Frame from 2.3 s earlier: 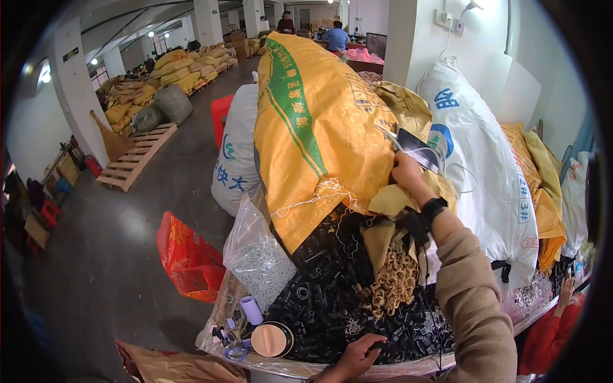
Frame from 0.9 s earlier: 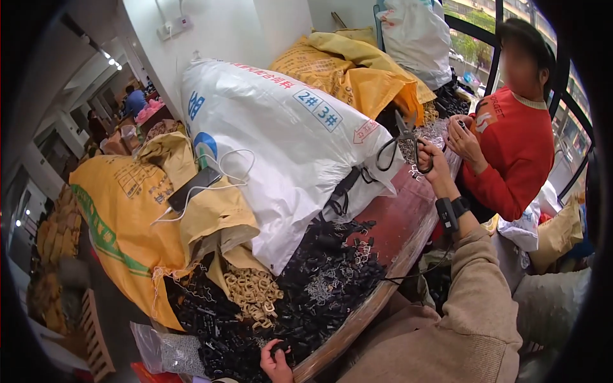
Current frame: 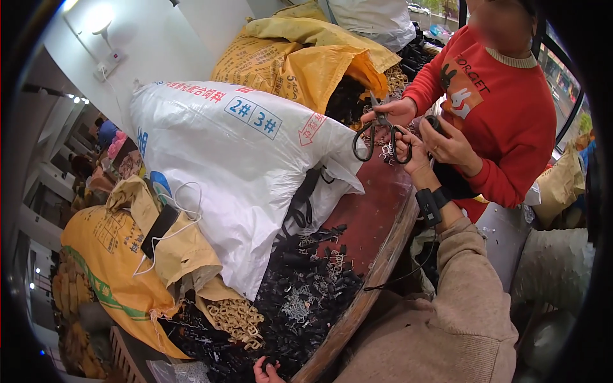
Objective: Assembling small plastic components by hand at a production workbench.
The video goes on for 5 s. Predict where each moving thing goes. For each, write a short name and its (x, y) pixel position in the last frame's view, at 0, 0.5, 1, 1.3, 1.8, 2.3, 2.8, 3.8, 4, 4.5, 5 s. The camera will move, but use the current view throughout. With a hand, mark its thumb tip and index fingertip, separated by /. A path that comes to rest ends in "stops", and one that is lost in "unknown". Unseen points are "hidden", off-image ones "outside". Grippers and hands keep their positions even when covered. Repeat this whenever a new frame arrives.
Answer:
black-handled scissors: (380, 126) (434, 89) (434, 89) (434, 89) (434, 89) (434, 89) hidden hidden hidden hidden hidden
black cylindrical handle with strap: (435, 125) (435, 125) (435, 125) (413, 190) (268, 332) (247, 358) (259, 360) (297, 349) (302, 347) (305, 347) (307, 348)
left hand: (268, 364)/(265, 358) (268, 364)/(264, 358) (272, 361)/(266, 357) (272, 359)/(265, 356) (320, 325)/(308, 316) (313, 329)/(303, 319) (317, 342)/(305, 334) (326, 350)/(313, 343) stops
right hand: (403, 134)/(396, 128) (405, 149)/(390, 142) (408, 161)/(388, 158) (398, 190)/(377, 190) (328, 311)/(304, 276) (324, 340)/(293, 315) (355, 301)/(330, 273) (355, 295)/(337, 280) stops

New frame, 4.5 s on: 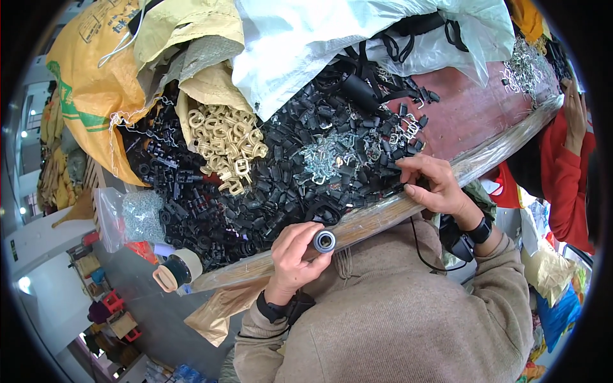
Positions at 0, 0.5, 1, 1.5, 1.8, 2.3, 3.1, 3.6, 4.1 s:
black cylindrical handle with strap: (323, 241) (325, 245) (316, 241) (310, 233) (309, 233) (318, 243) (324, 243) (340, 236) (332, 236)
left hand: (327, 242)/(318, 225) (330, 246)/(320, 228) (325, 243)/(314, 225) (315, 238)/(308, 215) (312, 237)/(307, 218) (321, 240)/(318, 219) (329, 234)/(327, 215) (346, 235)/(341, 207) (354, 237)/(351, 204)
right hand: (408, 188)/(401, 163) (408, 186)/(401, 162) (408, 184)/(401, 161) (411, 183)/(402, 160) (411, 181)/(402, 158) (411, 180)/(403, 158) (411, 176)/(403, 156) (391, 245)/(356, 187) (395, 273)/(350, 251)

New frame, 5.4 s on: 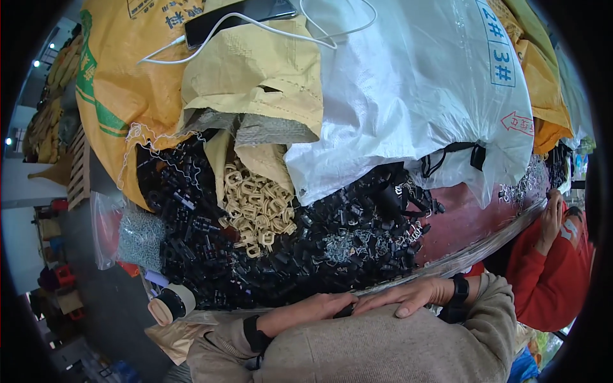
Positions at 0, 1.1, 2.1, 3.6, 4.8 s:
black cylindrical handle with strap: (345, 309) hidden (376, 292) (425, 249) (498, 183)
black plastic inner mechanism: hidden hidden (456, 212) (475, 186) (475, 186)
left hand: (350, 323)/(360, 300) (306, 323)/(315, 309) (388, 300)/(390, 276) (442, 249)/(442, 235) (453, 231)/(448, 215)
right hand: (401, 317)/(355, 317) (433, 286)/(379, 283) (472, 213)/(471, 207) (494, 195)/(495, 193) (499, 225)/(497, 223)

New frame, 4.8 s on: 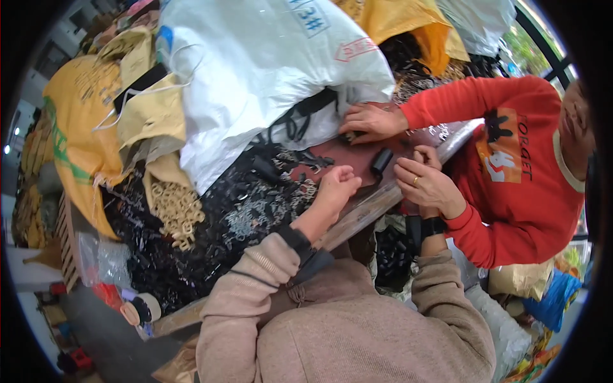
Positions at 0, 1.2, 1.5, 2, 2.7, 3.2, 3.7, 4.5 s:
black plastic inner mechanism: (350, 137) hidden hidden hidden (385, 149) (298, 198) (283, 216) (280, 220)
left hand: (356, 178)/(349, 168) (220, 277)/(217, 267) (225, 272)/(224, 264) (228, 268)/(228, 261) (235, 264)/(235, 256) (290, 210)/(289, 191) (276, 209)/(284, 201) (265, 206)/(284, 203)
right hand: (416, 154)/(413, 154) (393, 218)/(397, 210) (412, 171)/(414, 169) (388, 120)/(397, 113) (380, 162)/(389, 151) (300, 214)/(300, 187) (335, 156)/(348, 133) (304, 108)/(319, 94)

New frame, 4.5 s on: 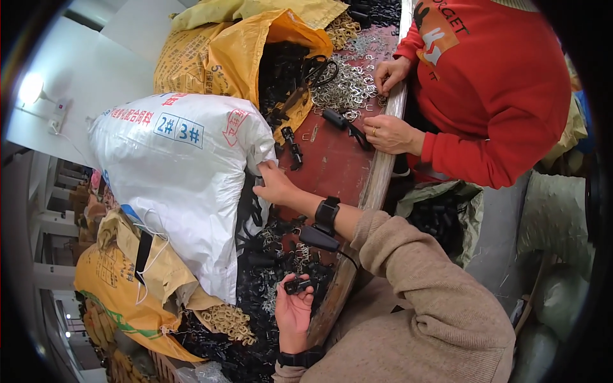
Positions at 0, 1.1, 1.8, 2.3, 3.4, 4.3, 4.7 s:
black plastic inner mechanism: (298, 285) (305, 270) (322, 226) (332, 224) (294, 283) (299, 284) (294, 285)
left hand: (276, 287)/(289, 275) (294, 277)/(300, 262) (313, 234)/(316, 226) (324, 231)/(329, 221) (294, 291)/(296, 281) (306, 276)/(302, 274) (302, 276)/(301, 278)
right hand: (256, 188)/(258, 165) (281, 181)/(281, 155) (333, 212)/(329, 203) unknown

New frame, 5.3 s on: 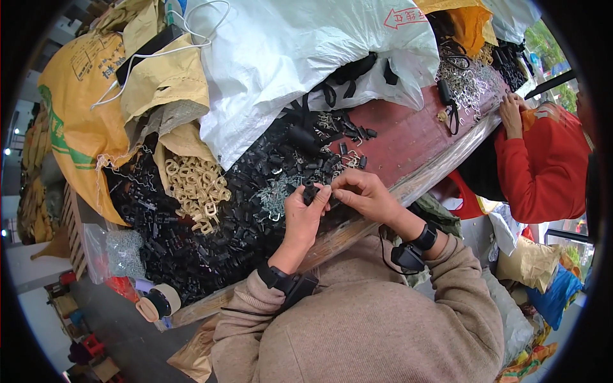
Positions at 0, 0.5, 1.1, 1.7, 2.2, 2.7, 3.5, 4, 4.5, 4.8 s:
black plastic inner mechanism: (310, 194) (319, 202) (331, 208) (327, 208) (335, 214) (334, 219) (325, 216) (318, 215) (307, 199) (304, 199)
left hand: (328, 187)/(326, 191) (318, 194)/(327, 190) (321, 215)/(331, 204) (320, 216)/(332, 209) (319, 220)/(332, 214) (323, 224)/(337, 221) (315, 222)/(326, 218) (308, 221)/(319, 216) (298, 210)/(313, 196) (294, 210)/(308, 195)
right hand: (337, 192)/(337, 189) (339, 199)/(339, 196) (339, 222)/(336, 216) (333, 224)/(334, 218) (346, 238)/(335, 225) (345, 247)/(332, 230) (366, 147)/(363, 141) (361, 149)/(365, 147) (333, 189)/(317, 189) (328, 195)/(321, 196)

